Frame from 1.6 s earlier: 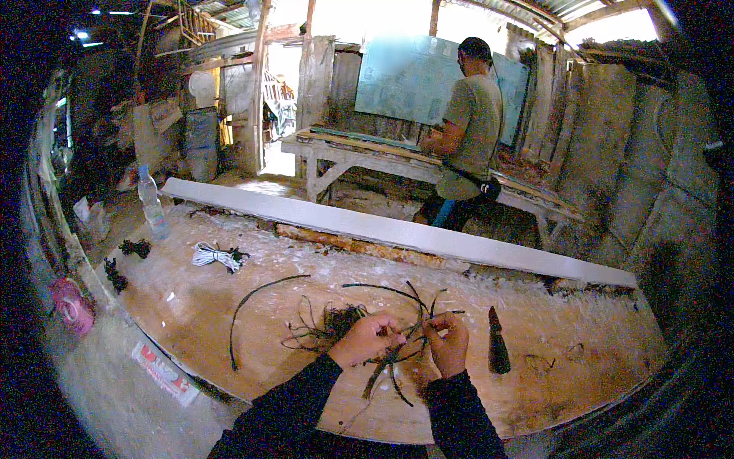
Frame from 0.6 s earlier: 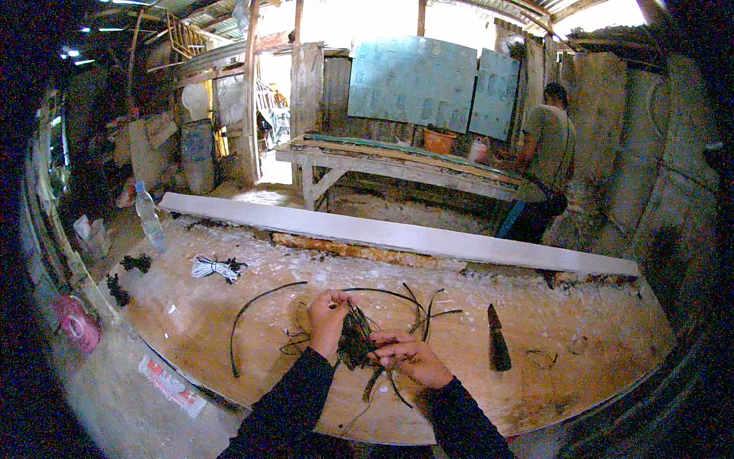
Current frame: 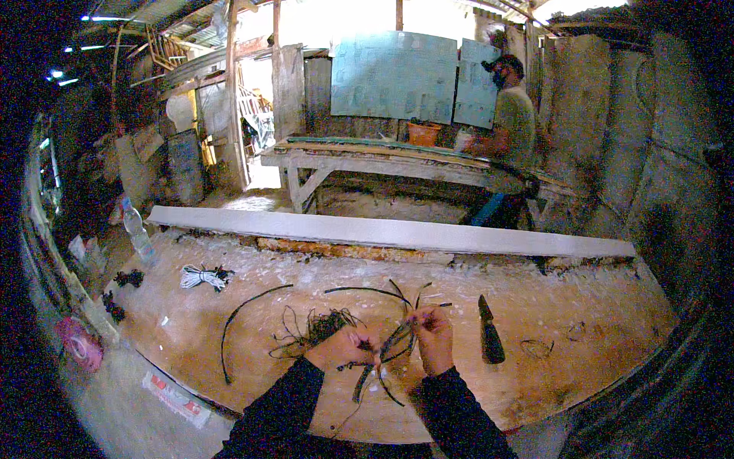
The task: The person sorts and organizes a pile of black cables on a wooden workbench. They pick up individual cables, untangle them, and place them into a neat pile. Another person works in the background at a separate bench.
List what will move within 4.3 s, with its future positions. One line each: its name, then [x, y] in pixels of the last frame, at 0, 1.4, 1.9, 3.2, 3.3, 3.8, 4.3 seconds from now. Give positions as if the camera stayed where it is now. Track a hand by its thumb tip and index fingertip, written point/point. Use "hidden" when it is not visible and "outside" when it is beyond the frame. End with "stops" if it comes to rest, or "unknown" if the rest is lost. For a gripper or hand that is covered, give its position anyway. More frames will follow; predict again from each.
thin copper wire bundle: [397, 336] [394, 336] [383, 320] [393, 332] [389, 333] [364, 323] [368, 328]
left hand: [381, 358]/[377, 354] [381, 354]/[377, 352] [367, 326]/[358, 332] [373, 352]/[369, 353] [370, 352]/[373, 350] [346, 310]/[346, 310] [353, 316]/[350, 316]
right hand: [410, 318]/[413, 313] [402, 329]/[410, 328] [410, 316]/[410, 312] [408, 318]/[408, 315] [407, 319]/[405, 314] [388, 340]/[382, 339] [384, 352]/[382, 349]

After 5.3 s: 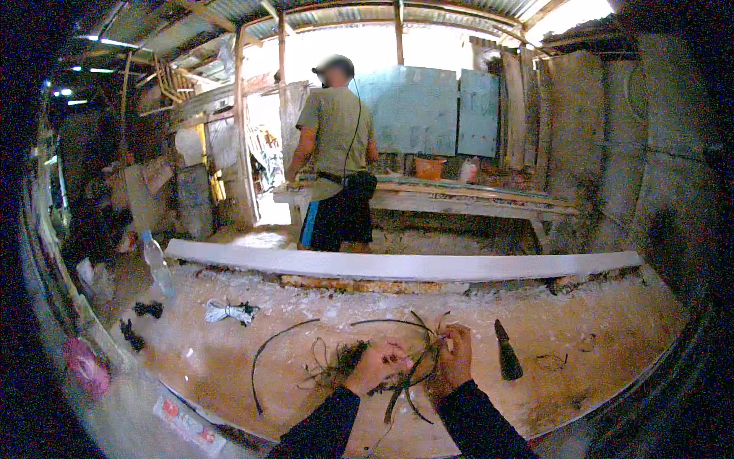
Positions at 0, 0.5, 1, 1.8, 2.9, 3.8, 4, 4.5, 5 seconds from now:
thin copper wire bundle: [424, 350] [380, 354] [397, 349] [425, 352] [422, 357] [421, 349] [409, 343] [390, 356] [419, 356]
left hand: [407, 365]/[403, 362] [363, 336]/[360, 335] [379, 347]/[378, 342] [410, 368]/[406, 365] [409, 369]/[410, 366] [409, 363]/[397, 363] [387, 346]/[379, 346] [375, 340]/[372, 340] [406, 364]/[405, 362]
right hand: [437, 342]/[440, 334] [401, 379]/[396, 376] [416, 365]/[418, 362] [444, 336]/[445, 338] [429, 348]/[432, 345] [441, 339]/[443, 339] [436, 343]/[437, 341] [414, 376]/[409, 373] [428, 349]/[430, 348]

